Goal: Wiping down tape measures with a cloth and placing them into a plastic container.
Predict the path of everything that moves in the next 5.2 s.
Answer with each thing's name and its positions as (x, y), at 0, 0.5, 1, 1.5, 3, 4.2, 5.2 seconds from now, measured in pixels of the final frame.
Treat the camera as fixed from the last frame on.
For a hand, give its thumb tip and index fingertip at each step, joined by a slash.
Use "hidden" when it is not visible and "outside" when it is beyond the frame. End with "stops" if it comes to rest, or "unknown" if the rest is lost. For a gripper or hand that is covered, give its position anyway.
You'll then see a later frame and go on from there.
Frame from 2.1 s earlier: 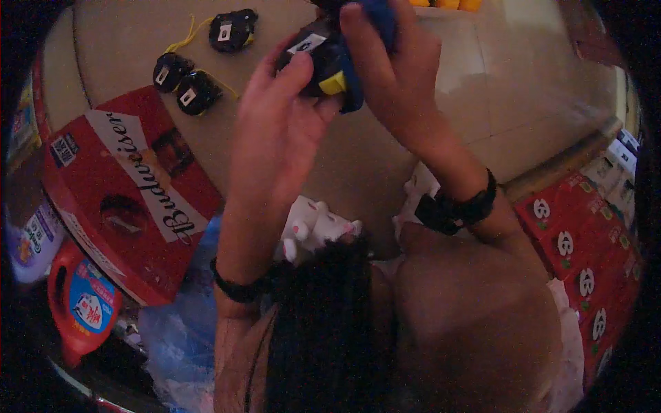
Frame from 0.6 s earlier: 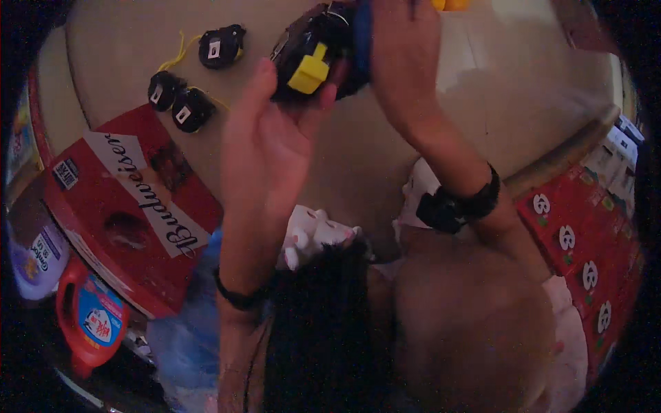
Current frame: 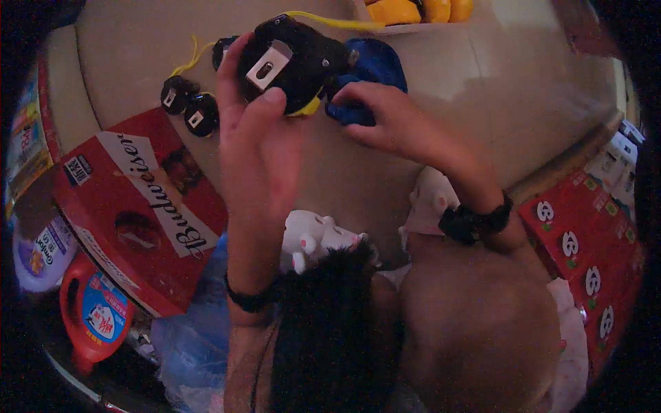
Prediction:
black and yellow tape measure: (288, 66) (343, 99) outside outside stops
black and yellow tape measure: (202, 115) (202, 115) (205, 115) (206, 115) (225, 110) (260, 102) (256, 169)
blue and grey cloth: (370, 74) (370, 93) (370, 93) (370, 93) (356, 90) (391, 117) (424, 106)
left hand: (275, 94)/(250, 37) (323, 125)/(290, 63) (219, 106)/(207, 93) (216, 119)/(188, 102) (221, 152)/(217, 87) (291, 147)/(221, 59) (284, 164)/(198, 112)
right hand: (349, 123)/(341, 98) (368, 123)/(337, 37) outside (410, 4)/outside (399, 93)/(404, 71) (425, 103)/(401, 80) (441, 59)/(403, 27)

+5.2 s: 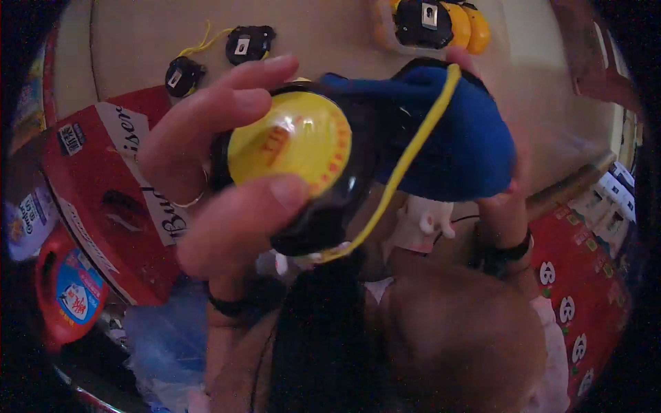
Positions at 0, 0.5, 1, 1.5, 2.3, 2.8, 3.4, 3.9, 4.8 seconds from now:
black and yellow tape measure: (297, 165) (355, 177) (354, 125) (325, 62) (332, 71) (336, 76) (351, 83) (335, 89) (329, 92)
blue and grey cloth: (442, 132) (412, 132) (420, 109) (383, 95) (367, 110) (388, 98) (411, 72) (384, 51) (392, 58)
left hand: (309, 164)/(243, 95) (356, 201)/(354, 112) (320, 134)/(303, 55) (312, 99)/(297, 44) (297, 71)/(299, 55) (320, 88)/(311, 53) (342, 112)/(319, 49) (334, 116)/(307, 57) (334, 124)/(288, 67)
right hand: (463, 92)/(430, 54) (414, 141)/(399, 41) (435, 63)/(412, 38) (396, 65)/outside (374, 71)/(365, 30) (419, 36)/(374, 26) (383, 44)/(380, 17) (383, 30)/(365, 9) (390, 37)/(361, 24)

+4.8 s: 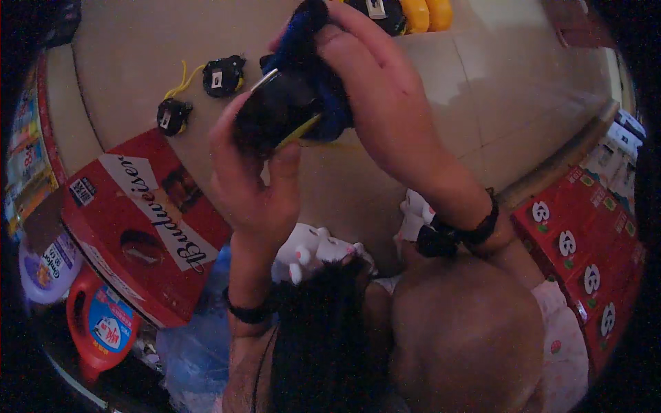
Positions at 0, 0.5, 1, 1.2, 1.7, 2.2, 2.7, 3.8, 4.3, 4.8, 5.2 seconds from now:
black and yellow tape measure: (281, 112) (293, 99) (287, 139) (278, 126) (319, 118) (291, 125) (324, 134) (298, 133) (298, 126) (307, 107) (274, 109)
blue and grey cloth: (318, 67) (341, 81) (245, 116) (297, 109) (328, 70) (323, 102) (294, 60) (295, 94) (303, 93) (322, 77) (335, 93)
left hand: (292, 140)/(241, 98) (287, 132)/(243, 88) (295, 141)/(253, 92) (295, 136)/(261, 94) (341, 137)/(285, 81) (327, 132)/(282, 86) (345, 141)/(309, 88) (319, 142)/(290, 105) (310, 139)/(284, 101) (318, 127)/(268, 83) (301, 125)/(250, 91)
right hand: (310, 48)/(288, 42) (332, 48)/(338, 21) (287, 121)/(257, 63) (291, 86)/(276, 63) (326, 33)/(310, 19) (309, 64)/(290, 48) (325, 60)/(299, 55) (301, 85)/(286, 71) (303, 91)/(299, 75) (305, 69)/(301, 57) (387, 35)/(331, 32)

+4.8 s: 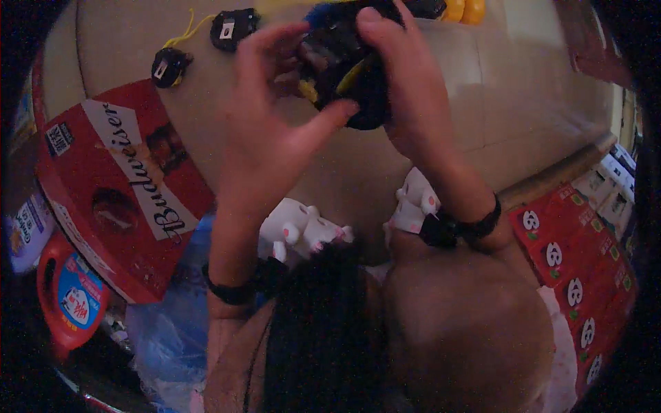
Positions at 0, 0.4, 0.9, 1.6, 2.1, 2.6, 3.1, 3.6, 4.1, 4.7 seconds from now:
black and yellow tape measure: (339, 64) (301, 59) (301, 51) (317, 76) (336, 65) (328, 76) (315, 73) (344, 82) (331, 69) (323, 59)
blue and grey cloth: (362, 36) (372, 56) (364, 78) (353, 65) (384, 83) (350, 49) (367, 61) (409, 70) (378, 66) (383, 85)
left hand: (347, 88)/(301, 29) (329, 82)/(278, 35) (302, 73)/(270, 25) (317, 89)/(317, 28) (341, 83)/(321, 36) (324, 90)/(317, 35) (336, 90)/(304, 38) (342, 89)/(335, 50) (349, 100)/outside (366, 121)/(294, 5)
right hand: (350, 21)/(339, 13) (437, 12)/outside (377, 64)/(349, 28) (343, 34)/(341, 25) (405, 24)/(353, 28) (373, 16)/(346, 16) (382, 11)/(348, 27) (439, 18)/(383, 10) (351, 53)/(351, 16) (363, 41)/(355, 26)

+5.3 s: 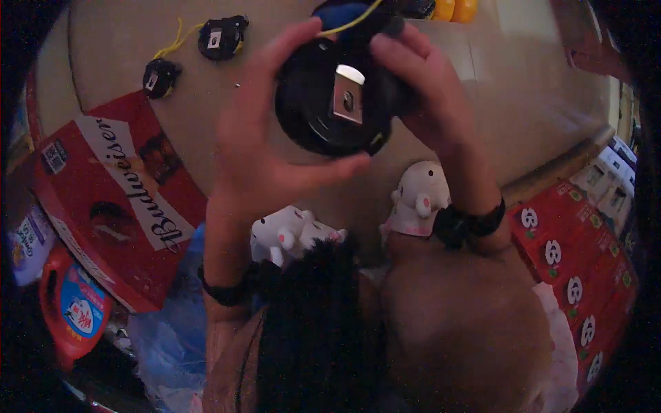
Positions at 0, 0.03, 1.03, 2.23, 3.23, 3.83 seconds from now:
black and yellow tape measure: (333, 97) (338, 101) (305, 72) (320, 112) (327, 71) (321, 69)
blue and grey cloth: (374, 29) (373, 26) (363, 62) (364, 87) (381, 44) (378, 50)
left hand: (353, 155)/(297, 25) (357, 162)/(310, 27) (360, 121)/(278, 21) (330, 169)/(309, 56) (354, 132)/(289, 25) (339, 120)/(282, 26)
right hand: (370, 43)/(345, 28) (375, 41)/(349, 26) (345, 46)/(330, 34) (332, 48)/(315, 51) (384, 95)/(352, 34) (357, 96)/(345, 43)

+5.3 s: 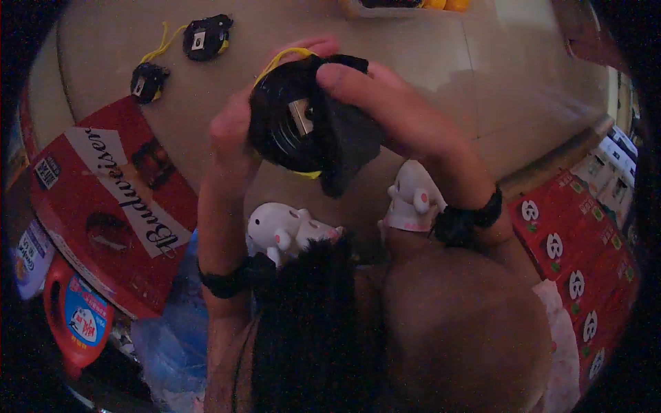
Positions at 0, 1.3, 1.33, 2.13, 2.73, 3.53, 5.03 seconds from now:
black and yellow tape measure: (294, 116) (337, 104) (344, 105) outside outside outside outside
blue and grey cloth: (351, 132) (331, 93) stops
left hand: (289, 101)/(310, 26) (342, 131)/(332, 37) (349, 129)/(331, 32) (263, 64)/(281, 54) (266, 62)/(281, 55) (271, 70)/(283, 63) (268, 77)/(282, 69)
right hand: (322, 61)/(296, 87) (396, 120)/(370, 38) (392, 115)/(370, 41) outside outside outside outside

